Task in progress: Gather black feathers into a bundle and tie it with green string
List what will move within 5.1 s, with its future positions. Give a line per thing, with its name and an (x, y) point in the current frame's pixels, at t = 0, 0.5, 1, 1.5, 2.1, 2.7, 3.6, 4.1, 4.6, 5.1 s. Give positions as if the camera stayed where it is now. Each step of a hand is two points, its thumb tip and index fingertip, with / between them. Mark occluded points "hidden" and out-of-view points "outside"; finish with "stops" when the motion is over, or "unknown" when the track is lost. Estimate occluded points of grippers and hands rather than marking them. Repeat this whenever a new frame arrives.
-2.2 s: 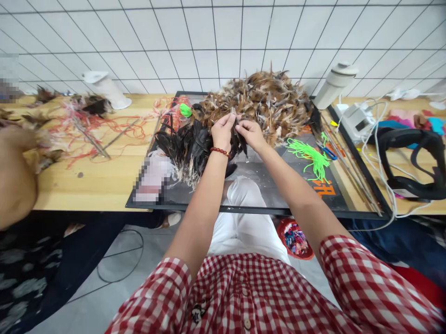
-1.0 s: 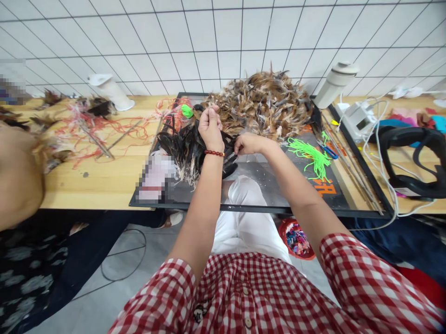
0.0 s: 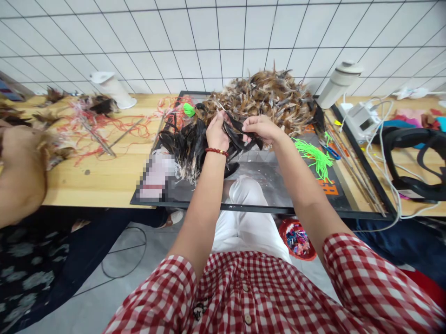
black feather bundle: (233, 139) (230, 141) (226, 143) (238, 143) (216, 124) (221, 144) (235, 139) (244, 142) (244, 150) (246, 155)
long black feather: (231, 169) (231, 169) (231, 169) (231, 169) (224, 174) (238, 126) (249, 141) hidden hidden hidden
left hand: (219, 112)/(223, 106) (197, 107)/(203, 101) (189, 108)/(197, 107) (228, 107)/(233, 111) (179, 117)/(188, 102) (184, 111)/(196, 108) (203, 107)/(211, 109) (235, 109)/(239, 115) (241, 110)/(243, 121) (248, 113)/(250, 125)
right hand: (237, 131)/(244, 130) (253, 140)/(249, 139) (251, 127)/(247, 126) (228, 122)/(236, 120) (230, 171)/(222, 169) (249, 120)/(246, 119) (243, 122)/(239, 118) (233, 113)/(241, 112) (239, 113)/(240, 114) (248, 115)/(235, 107)

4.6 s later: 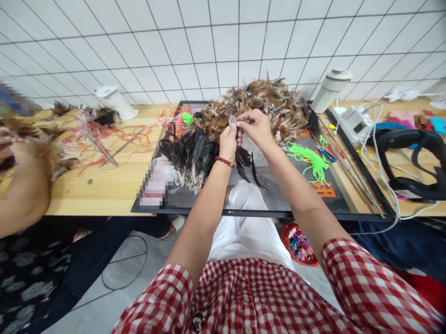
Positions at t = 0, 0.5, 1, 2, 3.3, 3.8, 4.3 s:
black feather bundle: (242, 155) (243, 161) (243, 162) (242, 155) (246, 179) (246, 168) (246, 158)
left hand: (237, 118)/(239, 127) (244, 120)/(246, 132) (247, 119)/(246, 133) (238, 125)/(241, 130) (263, 136)/(261, 147) unknown
right hand: (236, 120)/(237, 121) (243, 123)/(231, 115) (240, 119)/(234, 126) (243, 135)/(243, 137) (253, 146)/(247, 158) unknown

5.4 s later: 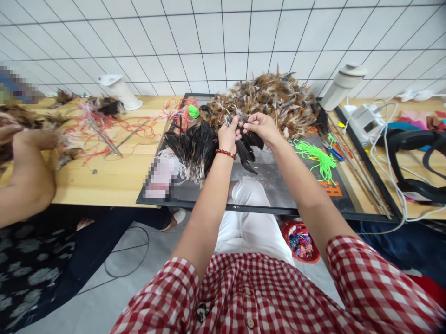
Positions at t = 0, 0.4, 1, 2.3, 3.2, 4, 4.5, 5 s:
black feather bundle: (243, 149) (244, 145) (247, 157) (227, 151) (234, 145) (236, 147) (226, 149) (235, 149)
single black feather: hidden hidden hidden (242, 138) (251, 143) (244, 139) hidden hidden
left hand: (238, 108)/(237, 120) (241, 110)/(241, 119) (260, 117)/(251, 128) (216, 115)/(220, 120) (218, 102)/(223, 115) (221, 101)/(231, 111) (208, 104)/(213, 120) (233, 108)/(233, 117)
right hand: (238, 125)/(250, 121) (242, 123)/(249, 123) (248, 115)/(241, 116) (239, 145)/(238, 136) (244, 132)/(248, 137) (229, 122)/(237, 131) (240, 143)/(239, 142) (237, 125)/(242, 129)

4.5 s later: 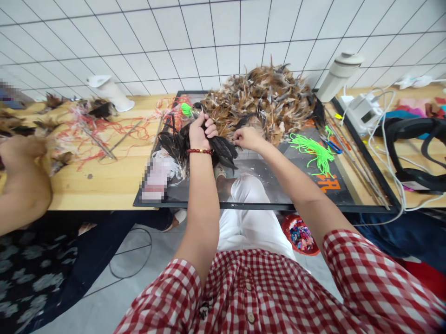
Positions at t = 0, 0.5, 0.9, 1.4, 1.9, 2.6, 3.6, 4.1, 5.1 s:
black feather bundle: (222, 147) (231, 147) (235, 151) (239, 161) (241, 161) (243, 155) (243, 156) (245, 156) (244, 153)
green string: hidden hidden hidden hidden hidden hidden hidden (301, 137) (285, 130)
left hand: (201, 102)/(206, 118) (226, 105)/(227, 114) (237, 104)/(236, 122) (257, 123)/(242, 134) (261, 123)/(244, 136) (257, 115)/(254, 131) (242, 120)/(244, 127) (244, 118)/(244, 127) (246, 111)/(245, 125)
right hand: (236, 140)/(235, 139) (231, 122)/(237, 125) (239, 102)/(235, 103) (252, 102)/(230, 107) (257, 100)/(232, 104) (247, 117)/(250, 120) (295, 130)/(297, 128) (299, 122)/(296, 123) unknown

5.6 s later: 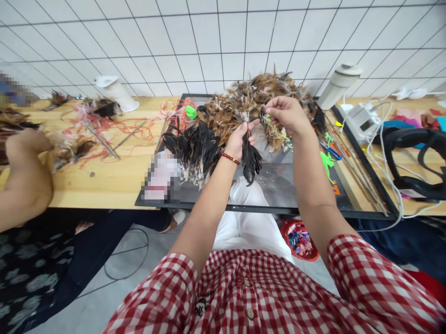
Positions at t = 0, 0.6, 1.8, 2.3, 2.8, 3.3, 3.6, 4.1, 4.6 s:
black feather bundle: (249, 154) (245, 155) (239, 161) (241, 160) (241, 156) (242, 157) (243, 159) (246, 160) hidden
green string: (277, 132) (273, 135) (256, 127) (256, 123) (249, 133) (249, 134) hidden hidden hidden
left hand: (249, 121)/(250, 130) (247, 123)/(247, 131) (255, 134)/(253, 141) (255, 124)/(252, 131) (250, 120)/(249, 124) (246, 121)/(245, 127) (250, 124)/(246, 128) (250, 123)/(248, 126) unknown
right hand: (259, 107)/(264, 107) (278, 104)/(279, 101) (251, 117)/(260, 120) (261, 107)/(265, 111) (242, 122)/(252, 123) (242, 122)/(250, 124) (243, 125)/(254, 127) (244, 129)/(251, 129) (251, 134)/(253, 134)

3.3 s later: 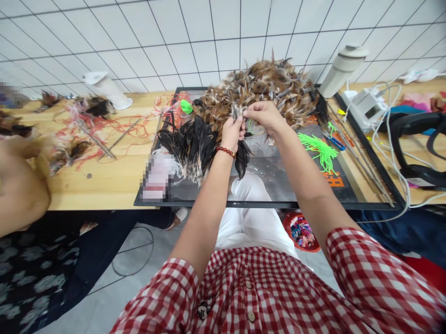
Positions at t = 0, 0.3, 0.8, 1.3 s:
right hand: (239, 114)/(249, 116) (242, 117)/(253, 119) (242, 121)/(250, 121) (250, 126)/(252, 127)

